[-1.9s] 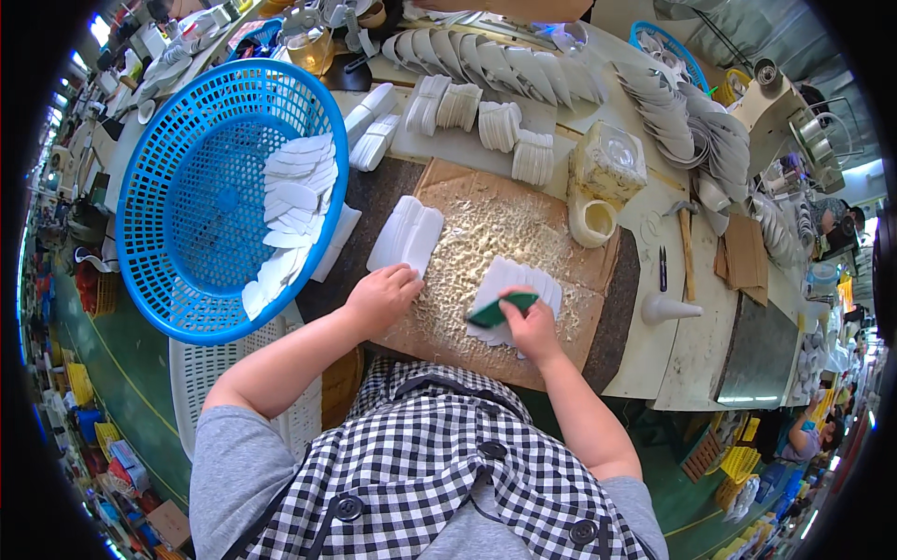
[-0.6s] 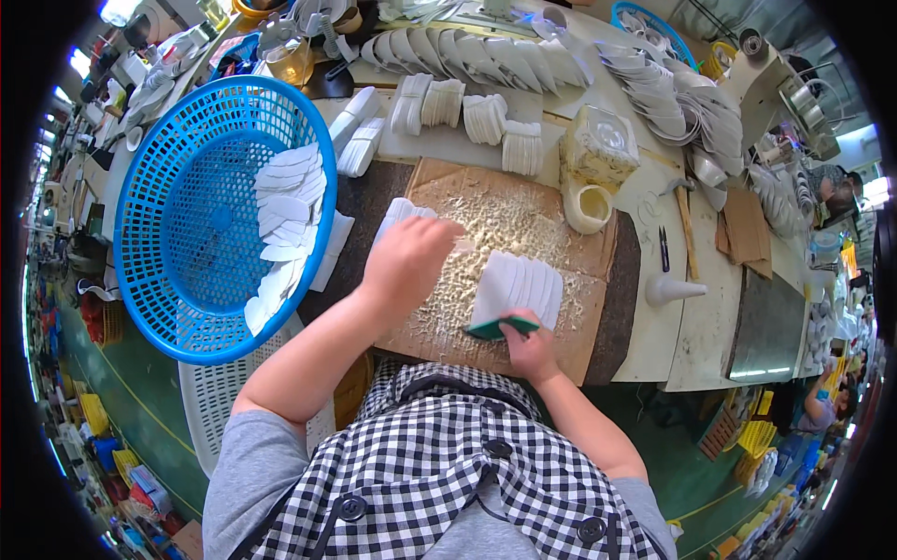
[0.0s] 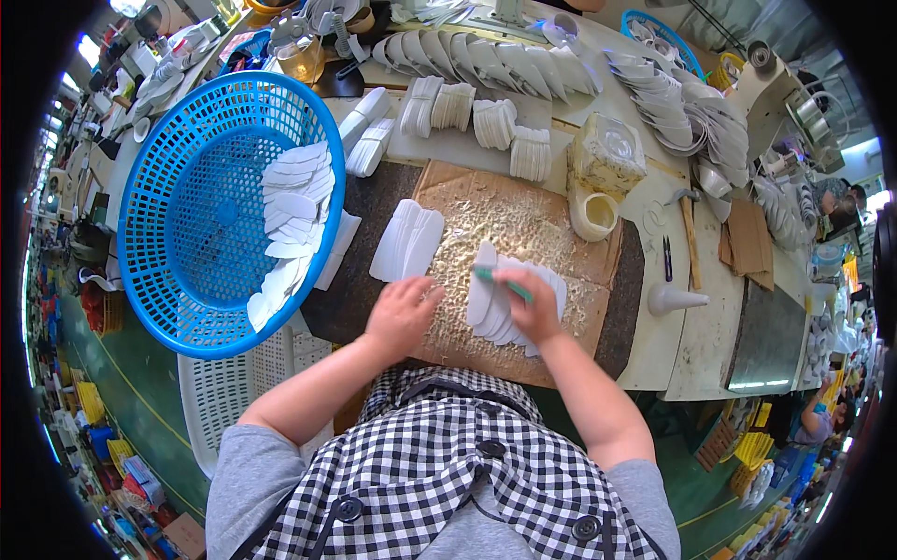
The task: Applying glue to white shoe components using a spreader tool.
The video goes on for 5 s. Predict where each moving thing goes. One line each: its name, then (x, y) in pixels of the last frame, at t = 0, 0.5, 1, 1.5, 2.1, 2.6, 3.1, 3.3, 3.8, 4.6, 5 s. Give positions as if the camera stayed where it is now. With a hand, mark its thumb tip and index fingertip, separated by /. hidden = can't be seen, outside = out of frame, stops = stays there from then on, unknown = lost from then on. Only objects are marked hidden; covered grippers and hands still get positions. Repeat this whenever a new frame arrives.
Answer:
green glue spreader: (503, 283) (624, 216) (501, 255) (476, 313) (573, 304) (474, 334) (450, 255) (444, 322) (628, 232) (488, 285) (451, 220)
white shoe strip: (423, 245) (420, 245) (442, 284) (441, 282) (464, 261) (453, 270) (453, 270) (453, 270) (453, 270) hidden hidden
white shoe strip: hidden hidden hidden hidden (424, 244) (424, 244) (434, 261) (429, 259) (429, 273) (454, 285) (454, 285)
left hand: (430, 313)/(442, 290) (414, 297)/(427, 279) (439, 333)/(447, 325) (449, 266)/(466, 244) (458, 303)/(470, 295) (429, 308)/(441, 292) (426, 320)/(438, 307) (428, 289)/(433, 265) (440, 255)/(440, 237) (429, 329)/(432, 317) (416, 223)/(423, 212)
right hand: (505, 290)/(501, 277) (627, 214)/(631, 208) (509, 244)/(514, 232) (483, 305)/(485, 296) (574, 302)/(583, 295) (477, 331)/(473, 322) (454, 265)/(448, 251) (450, 317)/(438, 306) (628, 229)/(633, 222) (494, 285)/(493, 274) (455, 229)/(456, 217)

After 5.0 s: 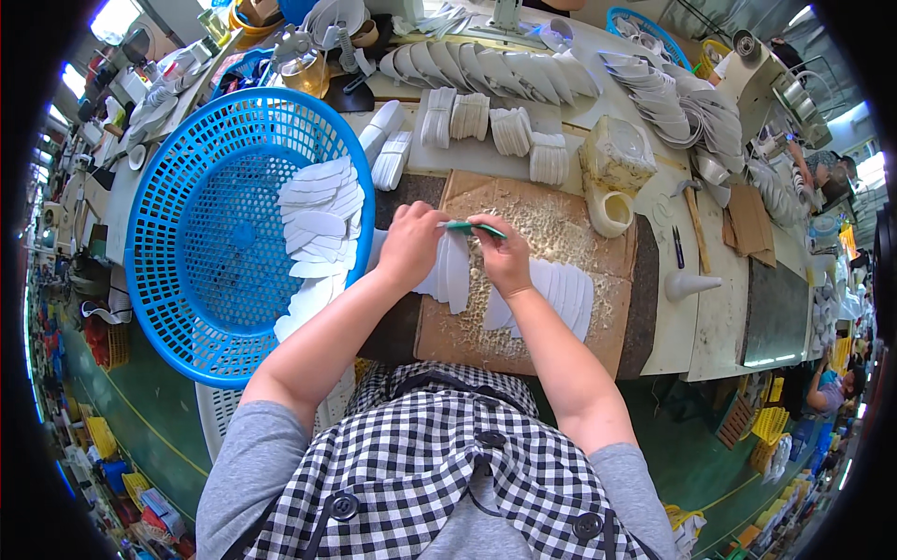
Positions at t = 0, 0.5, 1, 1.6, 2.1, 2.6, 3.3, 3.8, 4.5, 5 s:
green glue spreader: (474, 228) (588, 252) (642, 227) (536, 266) (513, 292) (464, 293) (554, 281) (494, 344) (460, 325) (637, 217)
white shoe strip: (457, 273) (451, 276) (454, 277) (503, 284) (497, 277) (497, 277) hidden hidden hidden hidden
white shoe strip: hidden hidden hidden (447, 258) (447, 258) (447, 258) (494, 270) (489, 284) stops
white shoe strip: hidden hidden hidden hidden hidden hidden (437, 249) (437, 249) (442, 256) (452, 273)
left hand: (439, 235)/(445, 223) (444, 262)/(451, 233) (448, 258)/(457, 232) (478, 332)/(485, 324) (448, 324)/(451, 292) (434, 270)/(438, 261) (475, 304)/(483, 294) (454, 322)/(455, 301) (430, 256)/(440, 247) (447, 245)/(446, 229)
right hand: (478, 236)/(479, 224) (587, 253)/(589, 244) (643, 220)/(648, 214) (544, 256)/(544, 250) (508, 288)/(511, 279) (471, 292)/(467, 282) (553, 282)/(555, 272) (501, 340)/(494, 329) (468, 327)/(453, 314) (639, 215)/(644, 207)

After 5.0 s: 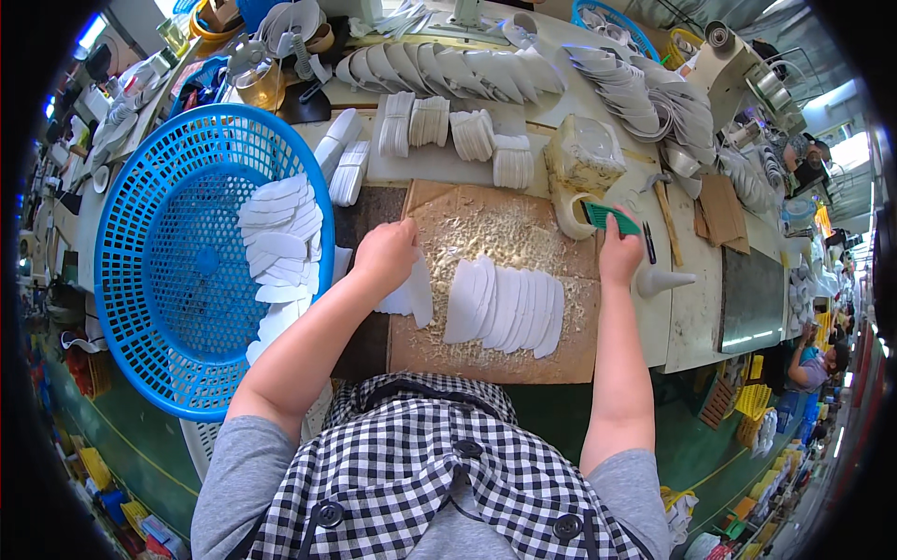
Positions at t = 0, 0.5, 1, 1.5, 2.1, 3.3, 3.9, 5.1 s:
green glue spreader: (610, 218) (520, 263) (463, 325) (432, 306) (607, 219) (448, 289) (423, 321) (461, 335)
white shoe strip: (421, 290) (440, 296) (440, 296) (440, 296) (440, 296) hidden hidden hidden
white shoe strip: hidden (399, 271) (399, 271) (410, 269) (419, 291) (429, 307) stops
left hand: (414, 258)/(412, 242) (441, 347)/(443, 340) (419, 337)/(416, 311) (418, 323)/(419, 310) (409, 263)/(406, 246) (419, 344)/(415, 311) (408, 265)/(415, 244) (417, 308)/(415, 304)
right hand: (612, 217)/(617, 208) (525, 254)/(525, 244) (472, 314)/(469, 305) (441, 308)/(430, 294) (612, 217)/(614, 209) (459, 282)/(456, 272) (439, 320)/(429, 313) (472, 324)/(467, 316)

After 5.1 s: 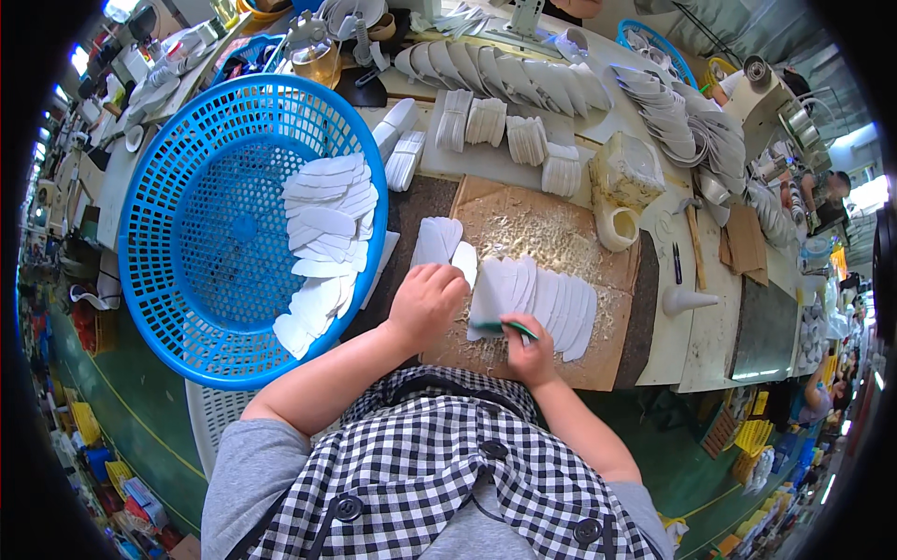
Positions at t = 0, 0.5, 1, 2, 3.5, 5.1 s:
green glue spreader: (505, 328) (483, 311) (539, 285) (652, 217) stops
white shoe strip: (464, 265) (471, 292) (469, 299) (469, 299) hidden hidden
bunch of white shoe strips: (537, 304) (537, 304) (537, 304) (537, 304) (519, 303) (423, 328)
left hand: (461, 298)/(461, 293) (461, 346)/(463, 333) (440, 349)/(439, 314) (433, 324)/(428, 315) (474, 268)/(487, 254) (394, 321)/(392, 306)
right hand: (509, 321)/(505, 313) (491, 321)/(481, 306) (544, 284)/(546, 272) (634, 230)/(648, 222) (540, 286)/(543, 275) (457, 322)/(442, 306)

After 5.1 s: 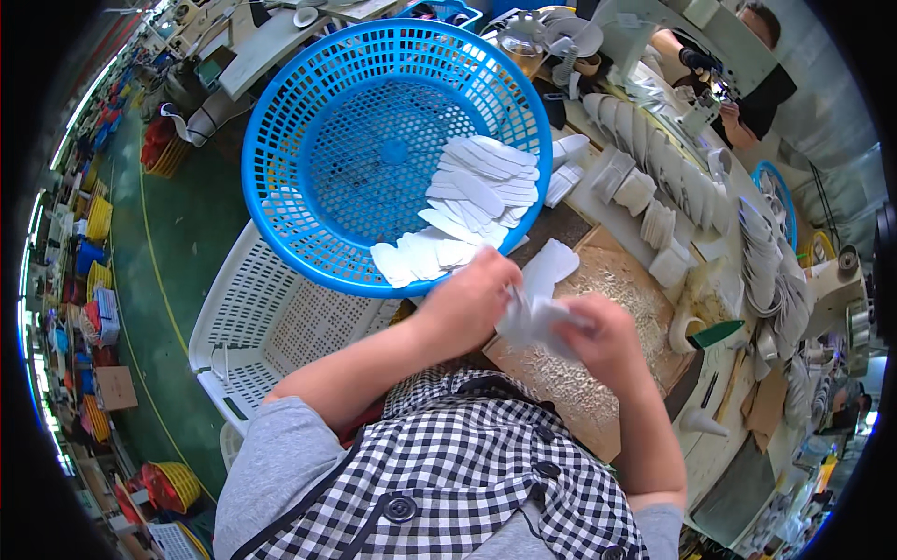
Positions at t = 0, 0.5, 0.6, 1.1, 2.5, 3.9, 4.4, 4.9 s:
green glue spreader: (715, 335) (715, 335) (715, 335) (715, 335) (712, 341) (617, 338) (587, 368) (600, 354)
bunch of white shoe strips: (535, 321) (462, 220) (474, 212) stops
white shoe strip: (418, 255) (404, 250) (398, 216) (428, 233) hidden hidden hidden hidden
white shoe strip: hidden hidden hidden (571, 263) (570, 317) (572, 331) (570, 335) (561, 335)
left hand: (506, 303)/(514, 290) (445, 290)/(433, 278) (446, 270)/(428, 269) (504, 288)/(491, 279) (533, 342)/(553, 324) (544, 379)/(556, 361) (568, 315)/(579, 309) (576, 300)/(576, 295)
right hand: (556, 332)/(554, 312) (482, 250)/(481, 239) (504, 234)/(503, 225) (619, 399)/(627, 392) (704, 333)/(716, 329) (613, 327)/(622, 319) (581, 359)/(593, 351) (586, 345)/(594, 338)

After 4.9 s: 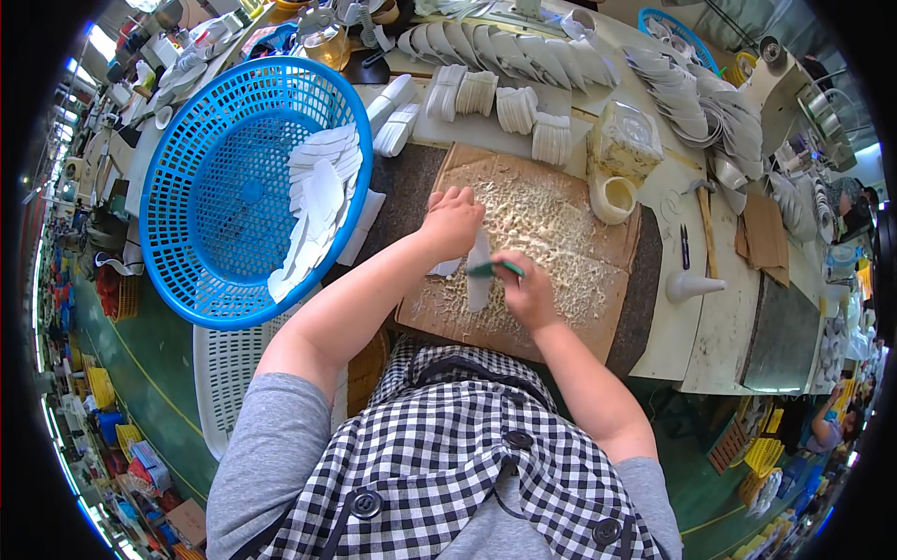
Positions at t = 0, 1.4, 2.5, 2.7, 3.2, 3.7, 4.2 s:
green glue spreader: (495, 269) (591, 349) (520, 275) (502, 271) (622, 245) (640, 208) (645, 296)
white shoe strip: (478, 269) (595, 311) stops
white shoe strip: hidden hidden (487, 279) (490, 280) (485, 280) (491, 284) (586, 298)
white shoe strip: hidden hidden (476, 262) (477, 259) (481, 280) stops
left hand: (473, 227)/(473, 223) (499, 303)/(515, 289) (464, 319)/(480, 305) (465, 316)/(480, 302) (479, 265)/(484, 236) (483, 259)/(477, 239) (561, 341)/(570, 335)
right hand: (497, 267)/(498, 255) (586, 342)/(592, 339) (520, 276)/(522, 262) (501, 287)/(499, 270) (622, 246)/(626, 237) (646, 198)/(652, 195) (653, 291)/(656, 282)

